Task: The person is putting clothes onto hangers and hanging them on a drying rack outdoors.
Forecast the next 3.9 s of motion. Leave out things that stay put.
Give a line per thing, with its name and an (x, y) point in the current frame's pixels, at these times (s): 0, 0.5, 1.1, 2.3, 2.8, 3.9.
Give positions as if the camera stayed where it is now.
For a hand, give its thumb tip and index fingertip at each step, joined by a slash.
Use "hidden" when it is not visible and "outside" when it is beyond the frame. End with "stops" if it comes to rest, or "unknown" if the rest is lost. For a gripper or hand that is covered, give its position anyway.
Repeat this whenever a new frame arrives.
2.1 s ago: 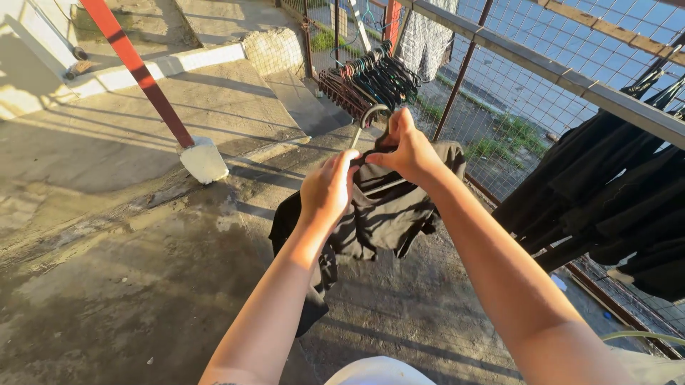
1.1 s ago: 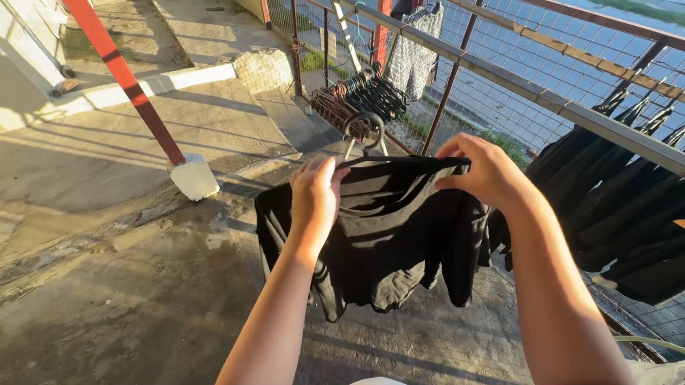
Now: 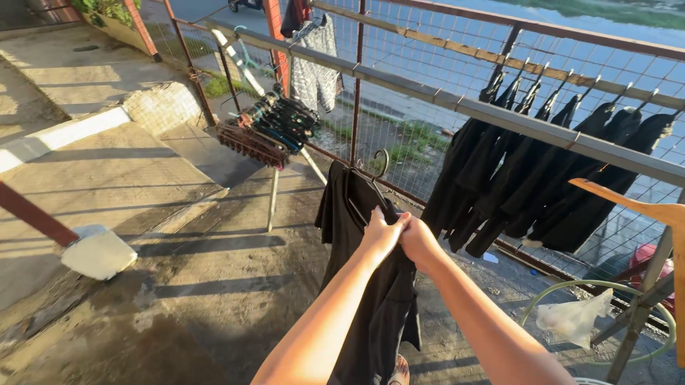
black long-sleeved shirt: (369, 273) (437, 197) (443, 127) (445, 97) (449, 107) (470, 130)
black plastic hanger: (375, 187) (446, 111) (474, 53) (469, 43) (475, 53) (495, 68)
left hand: (405, 212)/(378, 205) (440, 159)/(437, 155) (475, 109)/(467, 98) (477, 103)/(476, 98) (476, 114)/(475, 105) (578, 270)/(586, 253)
right hand: (387, 229)/(387, 224) (430, 180)/(435, 164) (459, 115)/(463, 111) (460, 113)/(478, 100) (454, 127)/(481, 114) (586, 271)/(597, 273)

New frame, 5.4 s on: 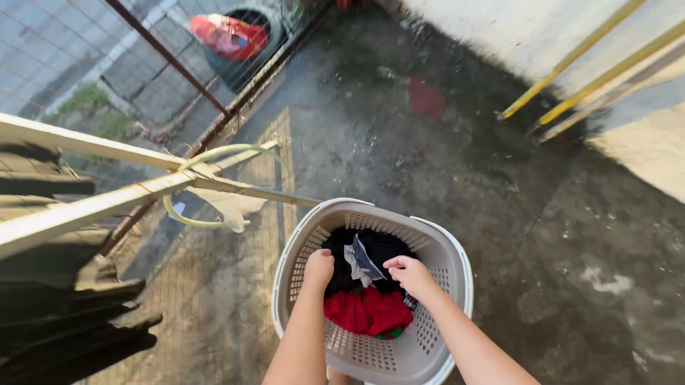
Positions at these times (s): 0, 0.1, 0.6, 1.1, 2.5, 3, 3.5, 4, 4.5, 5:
black shorts with gray and white patterned panels: (362, 262) (365, 263) (373, 288) (363, 280) (353, 294) (353, 272) (350, 290) outside outside outside
left hand: (329, 256)/(329, 251) (333, 251)/(331, 245) (351, 324)/(339, 298) (328, 280)/(320, 276) (346, 327)/(340, 326) (321, 297)/(305, 284) (286, 332)/(285, 317) outside outside outside
right hand: (390, 270)/(386, 266) (385, 272)/(382, 268) (393, 344)/(400, 334) (386, 291)/(402, 283) (352, 339)/(347, 341) (407, 280)/(404, 261) (392, 260)/(372, 260) outside outside outside

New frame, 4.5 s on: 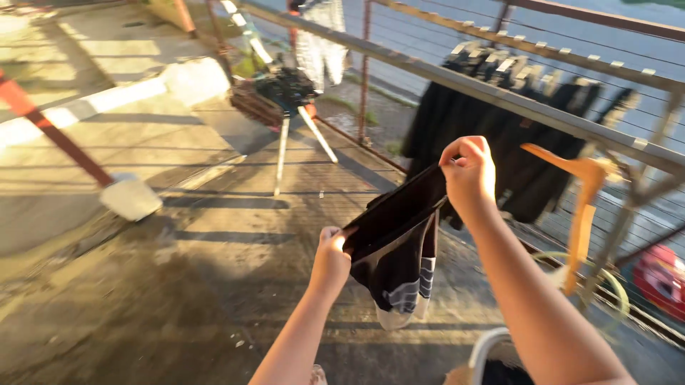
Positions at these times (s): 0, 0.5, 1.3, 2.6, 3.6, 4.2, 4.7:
black shorts with gray and white patterned panels: (398, 251) (277, 204) (272, 145) (278, 111) (288, 109) (320, 177) (356, 202)
black plastic hanger: hidden hidden hidden (295, 85) (330, 117) (358, 181) (400, 212)
left hand: (344, 247)/(354, 230) (238, 186)/(237, 172) (252, 116)/(251, 106) (282, 88)/(283, 82) (292, 91)/(300, 81) (347, 138)/(350, 141) (380, 161)/(391, 161)
right hand: (445, 161)/(446, 160) (333, 176)/(309, 152) (289, 124)/(285, 123) (295, 73)/(300, 75) (320, 89)/(325, 99) (363, 151)/(355, 159) (393, 211)/(402, 202)

